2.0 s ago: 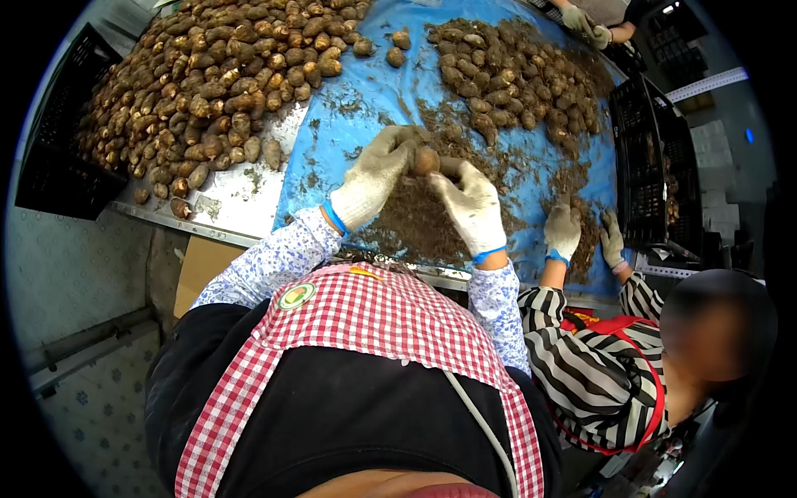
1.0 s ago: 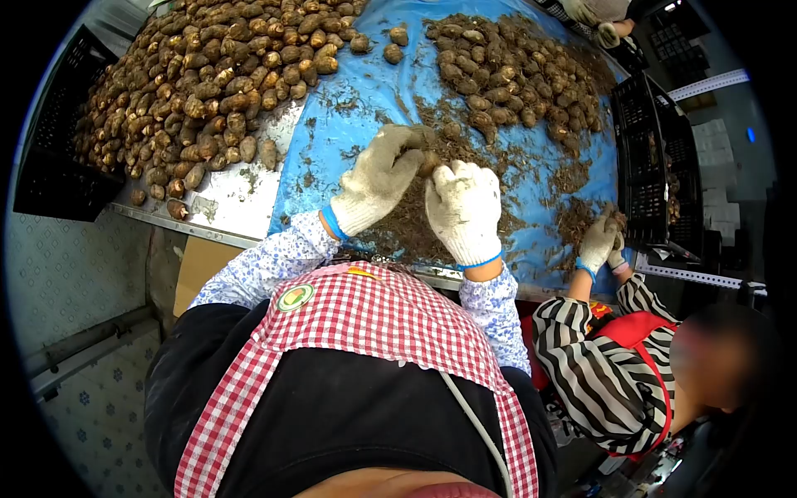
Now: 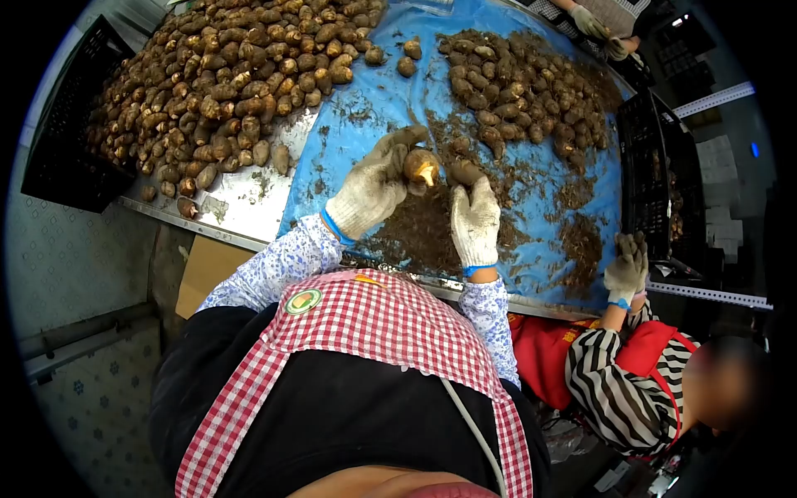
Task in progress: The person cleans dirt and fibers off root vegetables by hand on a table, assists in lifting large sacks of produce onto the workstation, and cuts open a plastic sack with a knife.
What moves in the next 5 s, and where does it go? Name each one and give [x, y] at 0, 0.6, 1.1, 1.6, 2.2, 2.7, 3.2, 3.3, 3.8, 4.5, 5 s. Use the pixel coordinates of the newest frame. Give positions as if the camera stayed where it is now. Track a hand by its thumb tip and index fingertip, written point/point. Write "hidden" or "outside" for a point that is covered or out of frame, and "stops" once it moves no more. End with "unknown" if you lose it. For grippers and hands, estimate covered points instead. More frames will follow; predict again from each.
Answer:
brown taro root: [421, 167] [436, 168] [435, 185] [423, 187] [234, 27] hidden hidden hidden hidden hidden hidden
long tapered taro root: [492, 139] [492, 139] [492, 139] [492, 139] [501, 128] [463, 133] [454, 163] [446, 153] [465, 174] [470, 173] [443, 150]
left hand: [395, 146]/[415, 131] [420, 178]/[435, 153] [423, 182]/[443, 164] [417, 165]/[439, 164] [226, 37]/[242, 27] [461, 149]/[461, 135] [450, 147]/[449, 132] [432, 127]/[445, 147] [458, 150]/[472, 158] [464, 177]/[469, 149] [431, 149]/[438, 126]
right hand: [459, 185]/[461, 174] [447, 182]/[457, 163] [458, 166]/[466, 176] [434, 183]/[445, 180] [490, 137]/[498, 124] [454, 142]/[465, 134] [456, 159]/[460, 149] [455, 162]/[467, 148] [485, 168]/[480, 157] [483, 179]/[486, 172] [453, 187]/[453, 190]

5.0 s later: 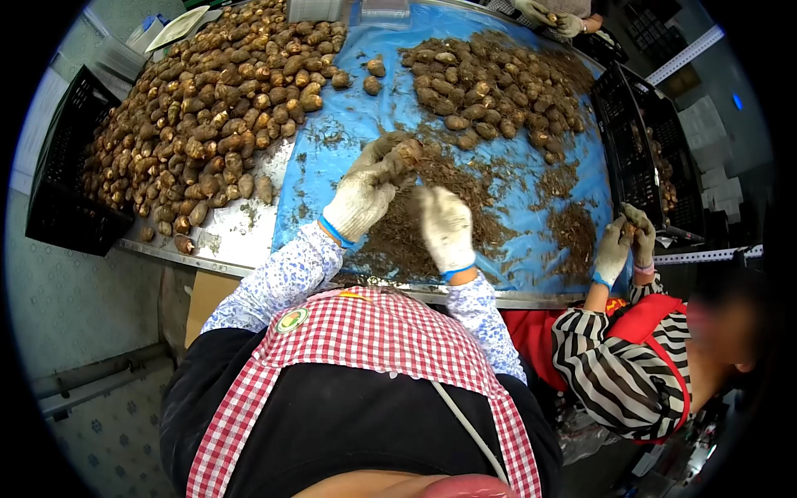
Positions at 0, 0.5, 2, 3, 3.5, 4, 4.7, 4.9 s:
long tapered taro root: [401, 158] [420, 169] [481, 229] [478, 227] [475, 226] [478, 226] [483, 222] [470, 221]
left hand: [392, 159]/[397, 136] [418, 185]/[414, 145] [434, 196]/[430, 182] [469, 221]/[469, 203] [433, 180]/[440, 188] [467, 215]/[464, 211] [465, 214]/[456, 203] [447, 182]/[448, 182]
right hand: [419, 192]/[419, 194] [414, 202]/[423, 212] [474, 241]/[487, 209] [492, 235]/[482, 211] [469, 238]/[483, 206] [487, 204]/[492, 203] [474, 230]/[484, 203] [460, 229]/[475, 200]

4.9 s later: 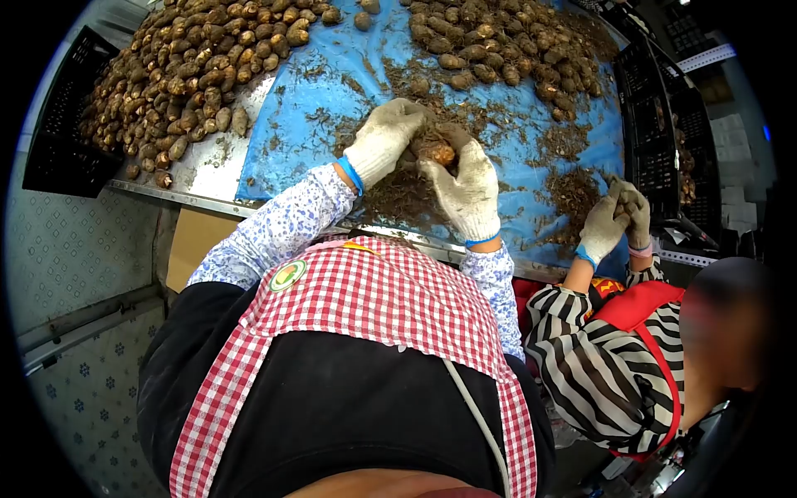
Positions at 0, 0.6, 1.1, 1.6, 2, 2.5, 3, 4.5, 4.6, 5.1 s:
long tapered taro root: [435, 151] [448, 140] [422, 151] [420, 167] [447, 156] [432, 154] [431, 151] hidden hidden hidden
small hairy taro root: [418, 86] [418, 86] [418, 86] [418, 86] [418, 86] [418, 86] [418, 86] [420, 69] [435, 81] [443, 134]
left hand: [420, 111]/[424, 113] [422, 134]/[428, 115] [397, 137]/[412, 130] [409, 126]/[403, 122] [429, 155]/[429, 139] [411, 146]/[428, 125] [419, 125]/[429, 122] [383, 51]/[405, 69] [409, 66]/[425, 89] [436, 96]/[446, 77]
right hand: [427, 162]/[447, 130] [443, 151]/[450, 132] [455, 130]/[469, 149] [415, 179]/[428, 145] [438, 160]/[453, 136] [472, 140]/[487, 158] [464, 136]/[464, 140] [429, 82]/[422, 64] [436, 91]/[434, 75] [459, 103]/[434, 105]

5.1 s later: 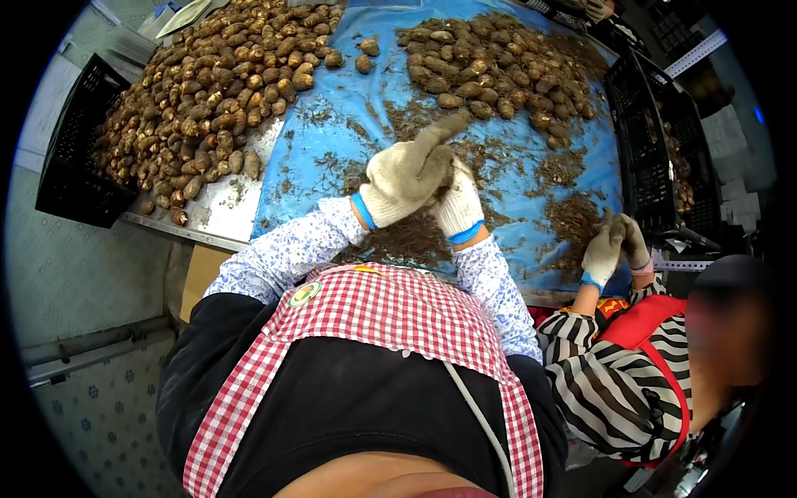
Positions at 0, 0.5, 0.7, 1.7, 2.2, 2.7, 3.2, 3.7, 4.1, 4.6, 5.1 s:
small hairy taro root: [442, 178] [444, 164] [437, 163] [449, 166] [419, 156] [411, 153] [417, 155] [428, 168] [418, 169] [421, 175] [407, 160]
left hand: [434, 144]/[442, 124] [425, 130]/[446, 147] [418, 128]/[445, 149] [440, 169]/[454, 155] [403, 142]/[424, 145] [405, 170]/[416, 140] [411, 159]/[427, 136] [421, 177]/[432, 156] [406, 154]/[434, 142] [417, 176]/[437, 137] [392, 145]/[422, 137]
right hand: [456, 147]/[434, 150] [433, 179]/[445, 147] [427, 173]/[436, 146] [449, 173]/[462, 171] [465, 186]/[476, 174] [445, 191]/[454, 198] [457, 174]/[466, 176] [429, 177]/[441, 174] [462, 163]/[467, 143] [473, 164]/[470, 165] [450, 176]/[451, 180]

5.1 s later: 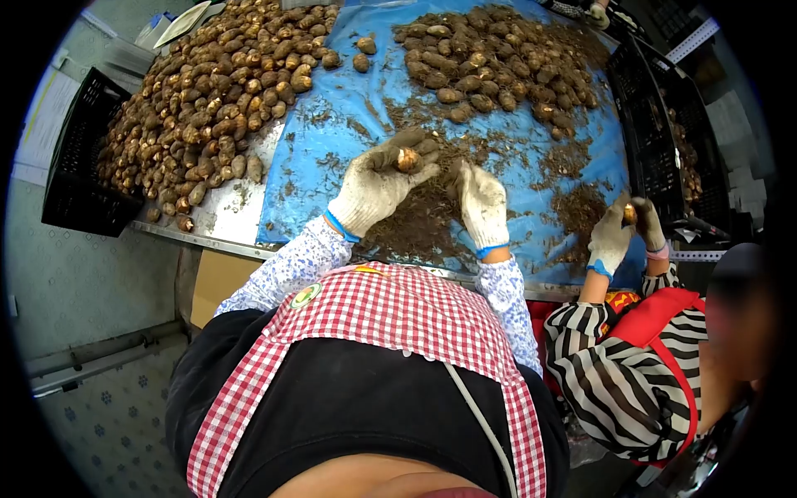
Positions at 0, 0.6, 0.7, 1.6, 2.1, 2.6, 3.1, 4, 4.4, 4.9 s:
small hairy taro root: [406, 158] [412, 160] [417, 161] [411, 163] [396, 173] [384, 170] [375, 180] [376, 159] [240, 50] hidden
oblong brown taro root: [450, 96] [450, 96] [450, 96] [450, 96] [450, 96] [450, 96] [450, 96] [450, 96] [453, 81] [399, 113]
left hand: [389, 144]/[420, 133] [391, 150]/[423, 144] [394, 148]/[429, 145] [406, 158]/[411, 143] [387, 139]/[405, 154] [374, 152]/[400, 141] [361, 161]/[389, 150] [371, 135]/[393, 146] [225, 62]/[246, 49] [380, 82]/[409, 99]
right hand: [450, 172]/[451, 176] [465, 164]/[477, 155] [459, 163]/[475, 149] [426, 168]/[439, 177] [414, 156]/[409, 158] [425, 175]/[430, 161] [385, 172]/[395, 166] [370, 167]/[391, 145] [447, 88]/[446, 82] [397, 115]/[400, 94]

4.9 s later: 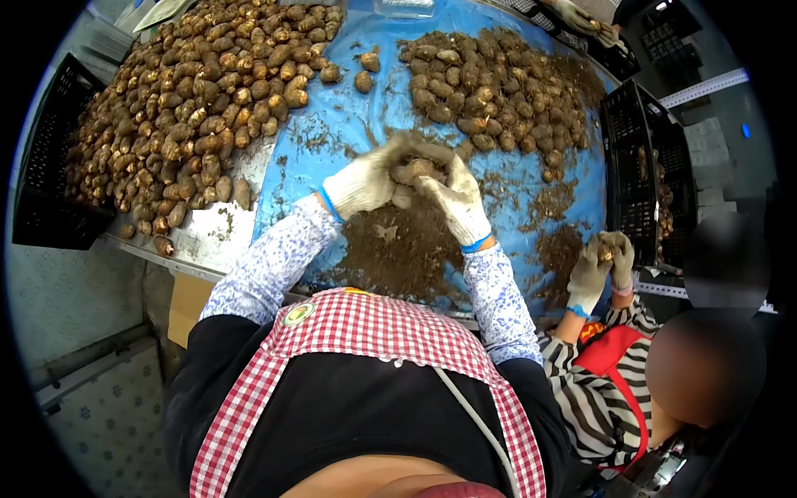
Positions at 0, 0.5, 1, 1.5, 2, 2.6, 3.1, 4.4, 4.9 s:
oblong brown taro root: [420, 171] [407, 222] [404, 220] [411, 222] [411, 214] [405, 221] [417, 229] [426, 231] [398, 237]
left hand: [406, 137]/[429, 153] [400, 194]/[409, 215] [398, 192]/[408, 207] [398, 213]/[416, 210] [384, 205]/[402, 196] [389, 225]/[409, 196] [401, 235]/[418, 208] [411, 221]/[418, 210] [406, 178]/[406, 178]
right hand: [422, 179]/[424, 150] [405, 234]/[410, 212] [416, 231]/[424, 211] [430, 214]/[426, 201] [409, 231]/[411, 221] [418, 230]/[423, 229] [447, 212]/[446, 196] [419, 249]/[443, 216] [400, 254]/[414, 223]

